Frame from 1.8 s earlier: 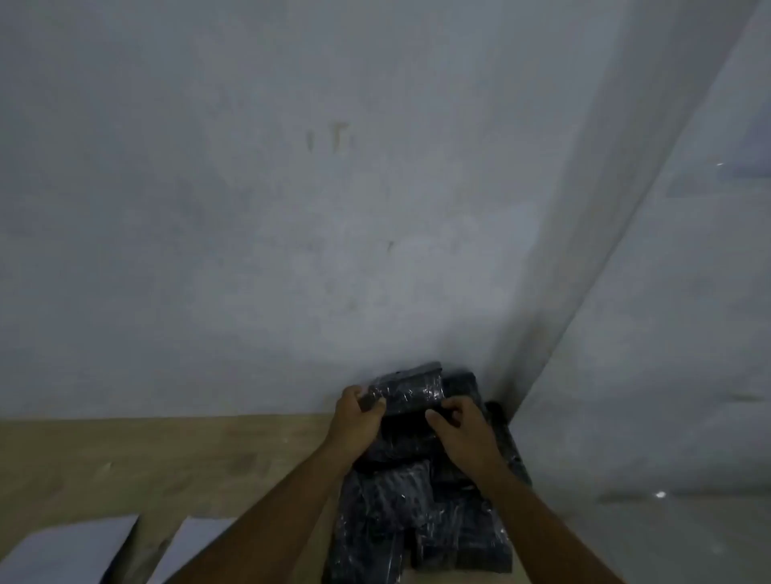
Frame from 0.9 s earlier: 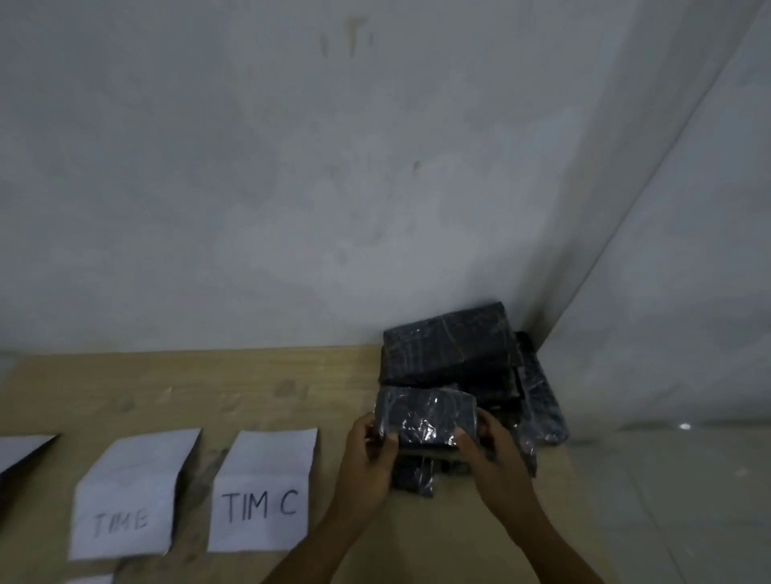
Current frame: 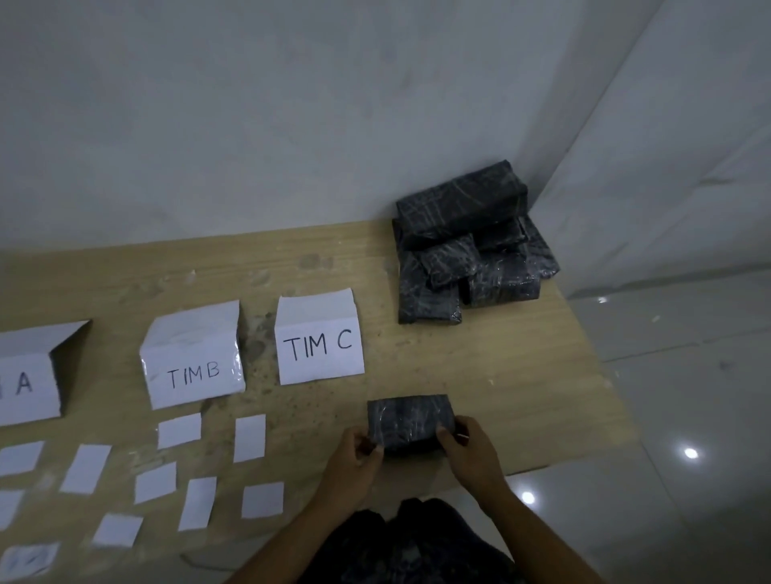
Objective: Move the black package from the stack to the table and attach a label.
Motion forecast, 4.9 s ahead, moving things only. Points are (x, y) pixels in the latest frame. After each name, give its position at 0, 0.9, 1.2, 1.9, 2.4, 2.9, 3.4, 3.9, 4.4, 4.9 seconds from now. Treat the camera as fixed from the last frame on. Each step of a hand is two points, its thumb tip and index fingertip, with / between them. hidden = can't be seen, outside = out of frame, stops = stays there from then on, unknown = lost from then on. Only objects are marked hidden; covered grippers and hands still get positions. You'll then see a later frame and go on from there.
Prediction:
white label with bold Tim A lettering: (263, 500) (263, 500) (254, 503) (293, 457) (326, 419) (407, 402) (409, 412) (410, 414) (405, 404) (407, 412)
left hand: (383, 439)/(377, 434) (232, 523)/(237, 512) (225, 539)/(233, 517) (229, 505)/(243, 492) (296, 419)/(301, 416) (380, 401)/(379, 407) (389, 415)/(376, 416) (396, 419)/(369, 416) (403, 394)/(369, 394) (379, 403)/(370, 406)
right hand: (439, 428)/(446, 419) (302, 458)/(292, 449) (285, 538)/(254, 503) (286, 486)/(286, 489) (345, 413)/(353, 383) (437, 390)/(446, 376) (437, 404)/(441, 389) (436, 405)/(445, 393) (407, 396)/(426, 398) (432, 397)/(429, 404)

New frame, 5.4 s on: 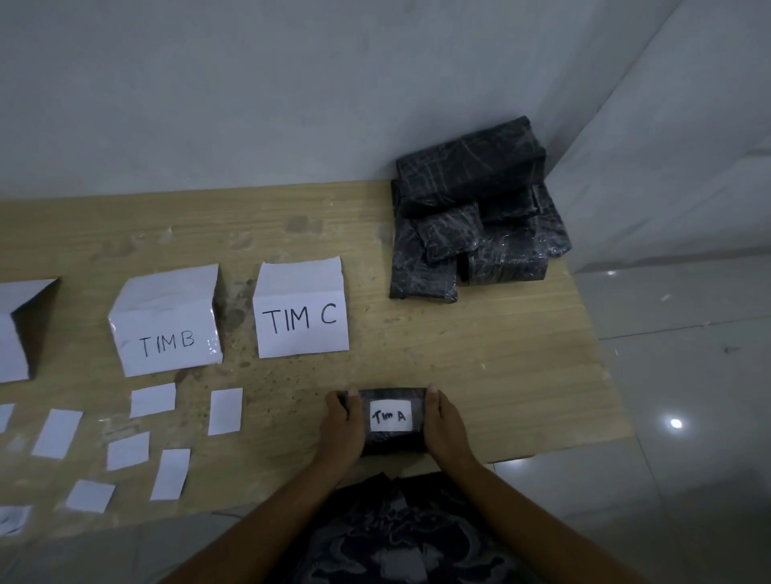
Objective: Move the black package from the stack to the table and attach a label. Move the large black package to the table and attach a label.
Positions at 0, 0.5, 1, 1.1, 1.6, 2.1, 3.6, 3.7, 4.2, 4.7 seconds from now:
small black wrapped box: (393, 420) (477, 388) (576, 389) (574, 390) (570, 378) (584, 365) stops
large black wrapped package: (470, 166) (470, 166) (470, 166) (470, 166) (470, 166) (470, 166) (426, 310) (421, 339) (370, 422) (364, 418)
white label with bold Tim A lettering: (390, 415) (484, 388) (587, 388) (586, 388) (581, 361) (590, 348) stops
left hand: (356, 386)/(356, 396) (443, 370)/(434, 379) (489, 363)/(478, 363) (493, 357)/(482, 358) (485, 334)/(479, 336) (442, 244)/(439, 247) (365, 333)/(354, 330) (359, 363)/(349, 362) (299, 449)/(294, 451) (243, 444)/(242, 447)
right hand: (432, 388)/(413, 397) (522, 378)/(516, 375) (638, 380)/(624, 378) (637, 380)/(623, 379) (627, 351)/(638, 349) (531, 229)/(536, 222) (507, 320)/(511, 353) (502, 350)/(504, 384) (442, 436)/(459, 471) (418, 417)/(450, 419)

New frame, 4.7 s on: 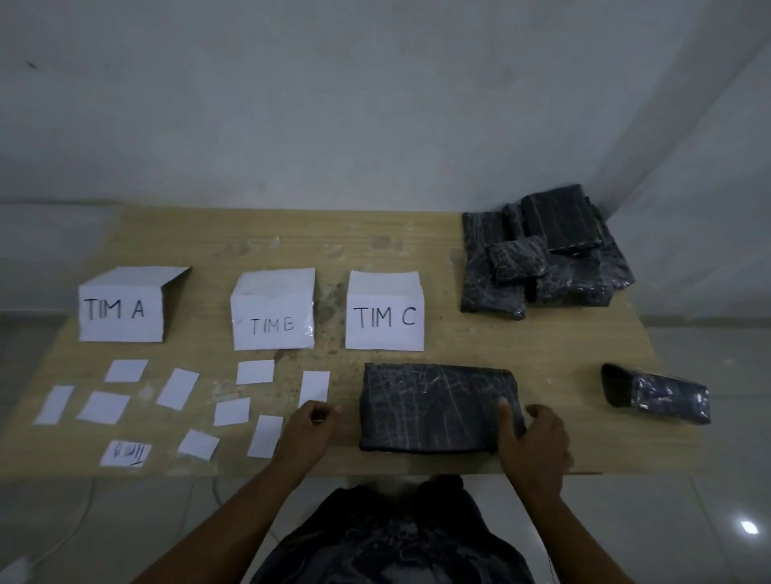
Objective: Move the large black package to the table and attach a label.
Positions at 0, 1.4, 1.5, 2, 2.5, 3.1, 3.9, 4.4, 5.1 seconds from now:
large black wrapped package: (440, 408) (441, 407) (441, 407) (441, 407) (441, 407) (441, 407) (441, 407) (444, 406) (536, 389)
white Tim A label: (313, 388) (301, 377) (306, 378) (409, 367) (452, 401) (445, 403) (445, 404) (446, 405) (546, 389)
left hand: (339, 409)/(337, 413) (264, 395)/(266, 388) (271, 385)/(271, 377) (375, 355)/(369, 346) (426, 384)/(416, 368) (431, 397)/(427, 378) (416, 435)/(409, 391) (399, 412)/(391, 377) (498, 371)/(477, 339)
right hand: (499, 404)/(524, 415) (301, 379)/(314, 391) (317, 366)/(322, 375) (425, 359)/(422, 369) (477, 394)/(480, 400) (460, 404)/(460, 392) (468, 436)/(487, 404) (484, 422)/(485, 394) (594, 400)/(609, 382)

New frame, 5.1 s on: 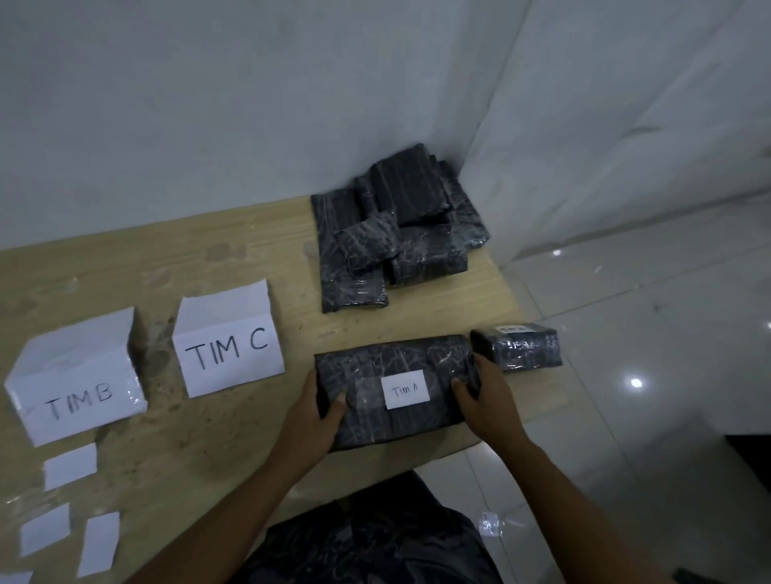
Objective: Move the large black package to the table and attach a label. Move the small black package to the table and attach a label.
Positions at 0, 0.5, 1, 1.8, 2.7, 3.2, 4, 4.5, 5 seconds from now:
small black wrapped box: (518, 347) (518, 347) (514, 345) (532, 353) (536, 356) (542, 354) stops
large black wrapped package: (396, 390) (411, 387) (419, 384) (447, 363) (453, 396) stops
small flat black package: (367, 241) (367, 241) (367, 241) (367, 241) (367, 241) (367, 241) (354, 236) (237, 403) (206, 477)
white Tim A label: (405, 389) (415, 386) (420, 382) (453, 362) (462, 392) stops
left hand: (348, 388)/(326, 354) (362, 378)/(345, 352) (367, 372)/(348, 341) (399, 351)/(390, 344) (379, 369)/(370, 389) (361, 297)/(355, 296) (294, 311)/(291, 307) (186, 406)/(185, 402) (120, 500)/(125, 484)
right hand: (455, 382)/(468, 357) (478, 366)/(485, 364) (513, 366)/(532, 332) (545, 361)/(554, 347) (545, 359)/(564, 350) (447, 269)/(455, 258) (365, 244)/(374, 229) (259, 401)/(266, 388) (231, 467)/(244, 462)

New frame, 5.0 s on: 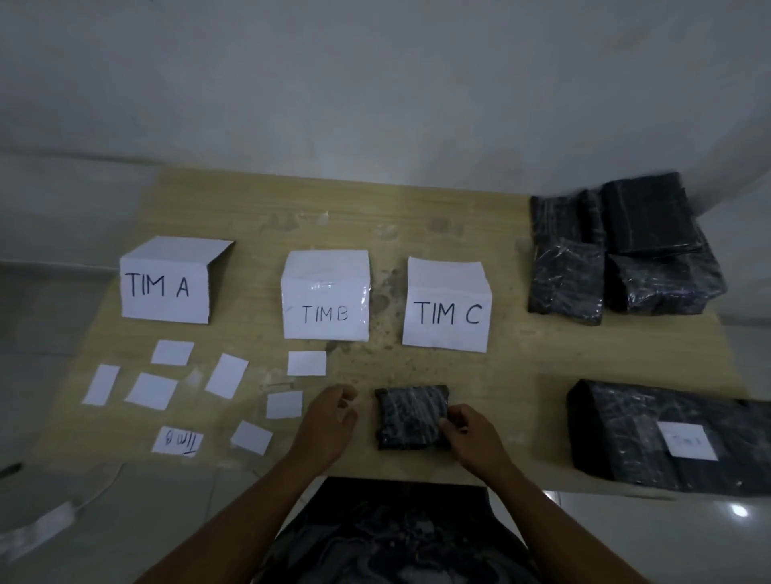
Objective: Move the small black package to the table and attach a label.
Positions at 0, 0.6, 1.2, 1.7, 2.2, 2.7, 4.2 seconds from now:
small flat black package: (412, 417) (415, 416) (415, 416) (415, 416) (415, 416) (415, 416) (427, 413)
white Tim A label: (322, 430) (322, 430) (326, 447) (357, 403) (422, 414) (418, 419) (431, 420)
left hand: (354, 406)/(355, 395) (291, 430)/(300, 415) (280, 432)/(287, 412) (324, 401)/(326, 394) (395, 413)/(384, 393) (386, 415)/(378, 391) (427, 410)/(407, 410)
right hand: (441, 418)/(444, 418) (363, 447)/(350, 424) (339, 481)/(333, 430) (377, 394)/(370, 395) (443, 413)/(440, 421) (445, 420)/(444, 426) (441, 409)/(445, 412)

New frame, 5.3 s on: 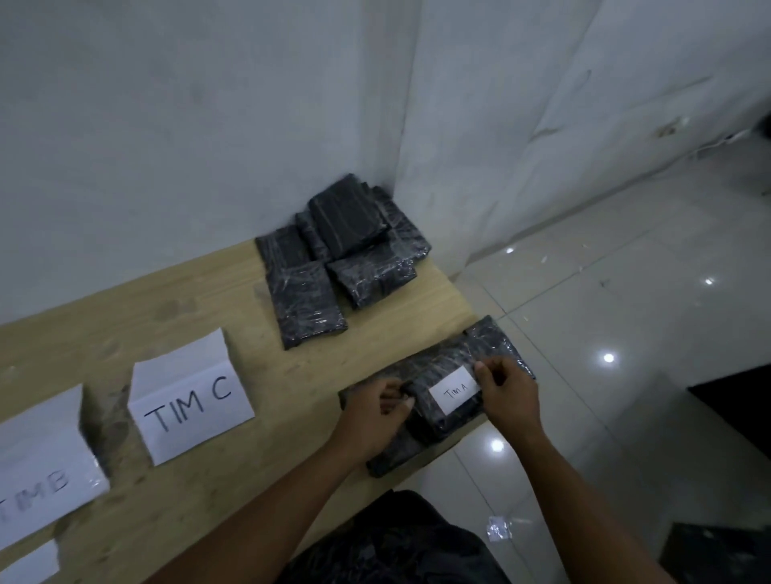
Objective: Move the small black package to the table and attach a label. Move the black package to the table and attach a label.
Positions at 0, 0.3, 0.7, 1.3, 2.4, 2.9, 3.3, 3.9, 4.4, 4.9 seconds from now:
small flat black package: (448, 393) (478, 373) (480, 369) (478, 370) (478, 370) (478, 370) (478, 370) (478, 370) hidden hidden
medium black wrapped package: (372, 273) (372, 273) (372, 273) (372, 273) (334, 322) (205, 459) (124, 548) outside outside outside
white Tim A label: (454, 389) (486, 369) (487, 366) (483, 369) (483, 369) (483, 369) (483, 369) (483, 369) hidden hidden
left hand: (411, 397)/(401, 381) (443, 383)/(436, 369) (432, 368)/(429, 362) (357, 321)/(349, 316) (301, 320)/(291, 331) (153, 459)/(161, 475) (108, 557)/(97, 525) outside outside outside
right hand: (479, 364)/(480, 373) (511, 349)/(511, 355) (514, 339)/(513, 343) (396, 286)/(407, 274) (361, 287)/(374, 298) (245, 418)/(250, 396) (181, 475)/(193, 477) (212, 564)/(209, 535) (61, 576)/(65, 548) outside

